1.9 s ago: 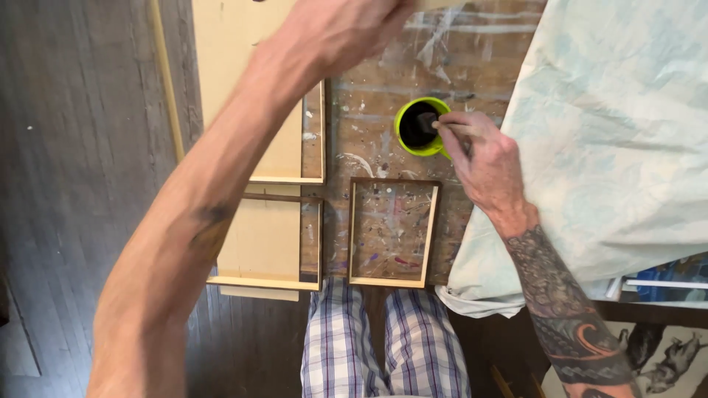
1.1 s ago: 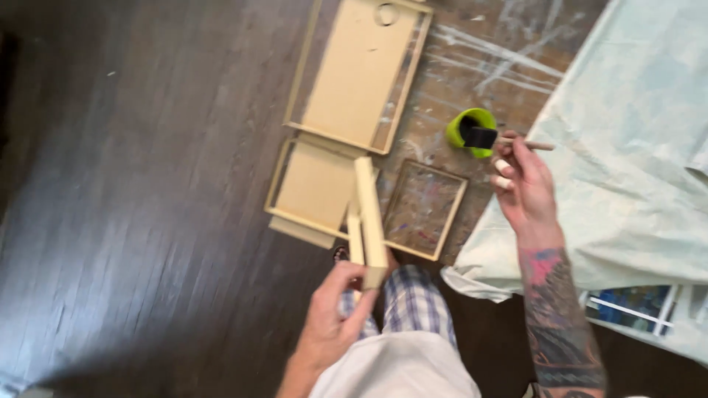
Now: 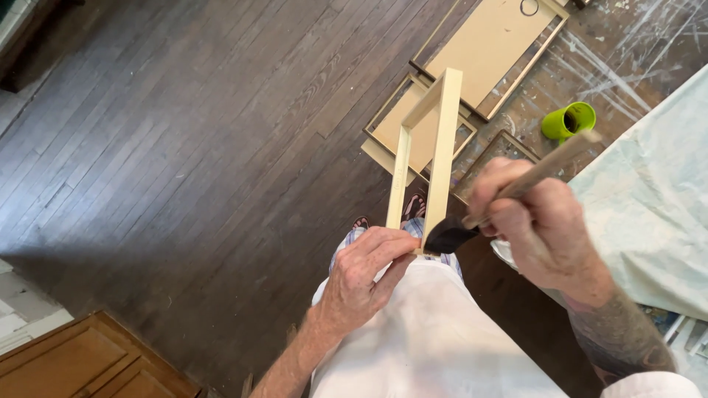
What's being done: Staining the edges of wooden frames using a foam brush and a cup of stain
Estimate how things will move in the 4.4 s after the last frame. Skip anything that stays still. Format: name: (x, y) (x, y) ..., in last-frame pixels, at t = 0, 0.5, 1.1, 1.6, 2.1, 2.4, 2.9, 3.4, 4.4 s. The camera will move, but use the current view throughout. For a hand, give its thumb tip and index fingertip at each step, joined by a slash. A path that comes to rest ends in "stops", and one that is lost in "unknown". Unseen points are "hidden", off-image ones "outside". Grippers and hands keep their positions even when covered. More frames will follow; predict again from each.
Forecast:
small rectangular wooden frame: (426, 166) (432, 163) (423, 183) (414, 189) (384, 181) (357, 170) (358, 170) (341, 172) (336, 184)
black foam brush with wooden handle: (503, 197) (495, 164) (482, 62) (456, 32) (519, 36) (443, 159) (415, 141) (424, 127) (401, 194)
left hand: (413, 255)/(417, 244) (417, 257)/(422, 248) (416, 281)/(419, 269) (408, 293)/(413, 281) (394, 274)/(393, 266) (371, 207)/(364, 182) (374, 240)/(355, 197) (379, 234)/(351, 196) (378, 251)/(352, 205)
right hand: (494, 195)/(474, 208) (486, 167)/(469, 178) (486, 32)/(471, 55) outside/(458, 15) (526, 25)/(523, 22) (409, 187)/(433, 166) (373, 167)/(406, 134) (396, 149)/(410, 115) (385, 203)/(385, 209)

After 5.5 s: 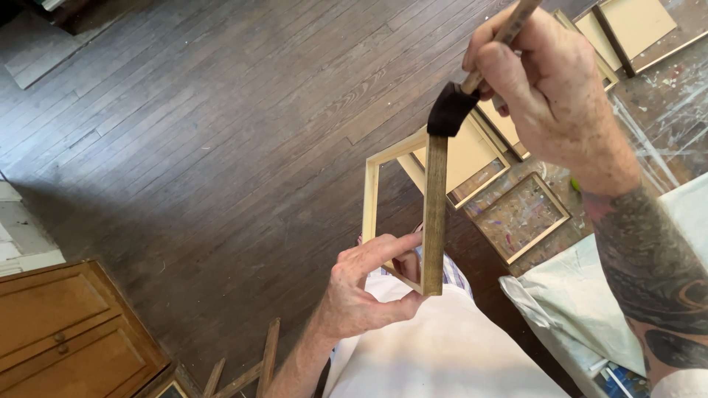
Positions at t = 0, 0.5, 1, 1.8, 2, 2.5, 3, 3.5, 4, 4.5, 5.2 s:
small rectangular wooden frame: (405, 210) (392, 160) (399, 147) (429, 145) (412, 143) (406, 150) (410, 154) (414, 165) (410, 181) (407, 175) (414, 164)
black foam brush with wooden handle: (481, 72) (547, 114) (448, 166) (483, 125) (544, 112) (547, 168) (478, 196) (490, 112) (469, 58) (513, 92) (485, 204)
left hand: (426, 285)/(425, 238) (411, 232)/(387, 175) (405, 185)/(387, 132) (428, 230)/(423, 203) (427, 232)/(423, 202) (424, 234)/(422, 202) (424, 243)/(420, 208) (423, 262)/(425, 226) (418, 275)/(421, 238) (414, 271)/(414, 234) (423, 259)/(422, 221)
right hand: (487, 39)/(473, 57) (553, 117)/(541, 109) (400, 188)/(443, 167) (439, 126)/(477, 114) (537, 107)/(535, 101) (556, 150)/(535, 162) (462, 201)/(457, 197) (474, 114)/(463, 119) (474, 17)/(467, 44) (547, 18)/(525, 81) (476, 198)/(462, 211)

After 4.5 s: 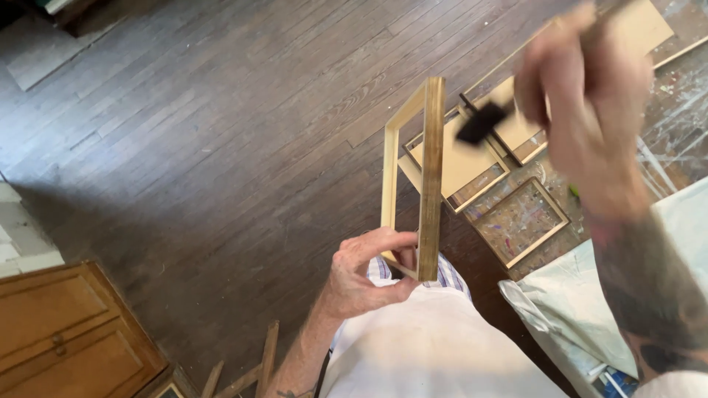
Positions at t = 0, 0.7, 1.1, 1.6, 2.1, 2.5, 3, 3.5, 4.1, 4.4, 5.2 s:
small rectangular wooden frame: (413, 180) (420, 169) (419, 180) (417, 187) (408, 165) (403, 144) (416, 153) (414, 170) (403, 159) (404, 152) (410, 169)
black foam brush with wooden handle: (520, 99) (491, 210) (494, 98) (495, 12) (484, 106) (478, 163) (469, 158) (462, 153) (462, 144) (489, 125) (458, 188)
left hand: (420, 276)/(419, 238) (428, 264)/(427, 226) (427, 278)/(428, 240) (418, 288)/(423, 255) (412, 263)/(403, 218) (411, 153)/(393, 123) (415, 154)/(405, 127) (408, 177)/(410, 151) (407, 161)/(399, 140) (404, 152)/(398, 131) (411, 165)/(413, 142)
right hand: (554, 29)/(531, 89) (482, 204)/(469, 217) (493, 86)/(480, 99) outside/(508, 9) outside (426, 177)/(458, 169) (421, 175)/(455, 166) (411, 164)/(446, 152) (413, 160)/(435, 150) (488, 130)/(470, 116) (446, 193)/(442, 201)

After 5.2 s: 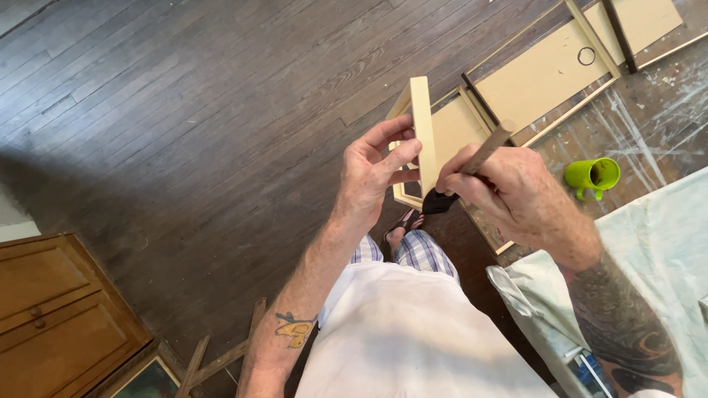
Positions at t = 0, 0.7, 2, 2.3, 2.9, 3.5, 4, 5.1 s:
small rectangular wooden frame: (413, 149) (421, 150) (424, 164) (423, 168) (419, 165) (425, 171) (420, 172) (408, 166)
black foam brush with wooden handle: (465, 171) (472, 187) (483, 73) (482, 52) (505, 160) (500, 111) (541, 69) (523, 37)
left hand: (415, 145)/(416, 120) (422, 147)/(424, 120) (407, 150)/(434, 131) (404, 150)/(433, 135) (398, 148)/(428, 135) (406, 154)/(438, 139) (397, 155)/(428, 141) (387, 148)/(420, 138)
right hand: (451, 177)/(446, 185) (454, 194)/(450, 196) (467, 69)/(460, 85) (469, 41)/(465, 57) (492, 152)/(475, 168) (480, 115)/(471, 120) (541, 43)/(512, 82) (526, 12)/(508, 35)

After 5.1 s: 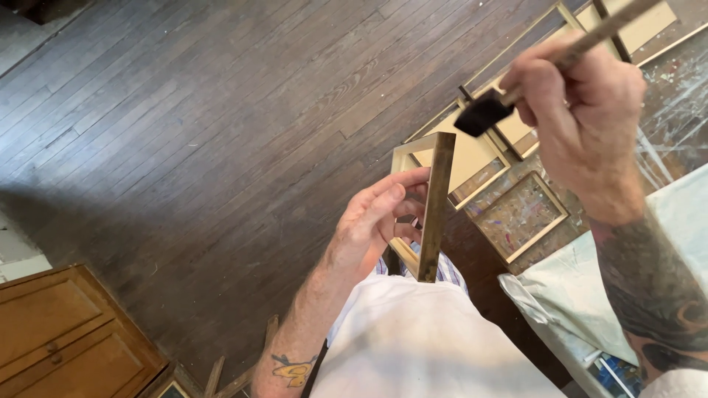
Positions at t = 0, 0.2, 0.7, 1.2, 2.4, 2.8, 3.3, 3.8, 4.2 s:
small rectangular wooden frame: (421, 206) (424, 200) (427, 205) (430, 207) (432, 203) (434, 214) (505, 205) (662, 158) (694, 109)
black foam brush with wooden handle: (531, 80) (491, 219) (505, 127) (505, 234) (488, 268) (549, 102) outside outside (704, 338)
left hand: (401, 191)/(431, 175) (397, 181)/(431, 166) (405, 189)/(438, 174) (408, 191)/(442, 176) (416, 191)/(448, 176) (422, 202)/(453, 186) (549, 195)/(563, 188) outside outside
right hand: (533, 58)/(515, 77) (460, 226)/(454, 234) (484, 132)/(476, 139) (477, 243)/(470, 251) (462, 281)/(456, 273) (539, 83)/(527, 104) outside outside outside/(690, 328)

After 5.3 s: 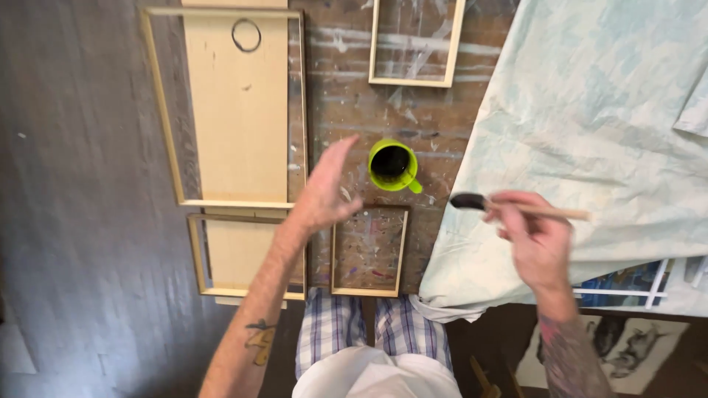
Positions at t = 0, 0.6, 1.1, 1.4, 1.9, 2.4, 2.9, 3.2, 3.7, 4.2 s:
black foam brush with wooden handle: (517, 208) (406, 158) (413, 155) (401, 157) (399, 156) (518, 64) (496, 41) (485, 51) (483, 46) (484, 53)
left hand: (354, 196)/(357, 136) (398, 181)/(387, 137) (406, 183)/(392, 135) (400, 179)/(391, 138) (400, 180)/(393, 136) (373, 105)/(373, 88) (398, 77)/(374, 20) (397, 77)/(369, 20) (395, 76)/(373, 25) (392, 79)/(380, 26)
right hand: (498, 203)/(494, 198) (392, 155)/(397, 151) (410, 161)/(410, 152) (402, 168)/(406, 157) (398, 163)/(403, 154) (533, 46)/(528, 53) (495, 30)/(494, 32) (474, 49)/(476, 52) (477, 36)/(479, 40) (472, 55)/(473, 55)

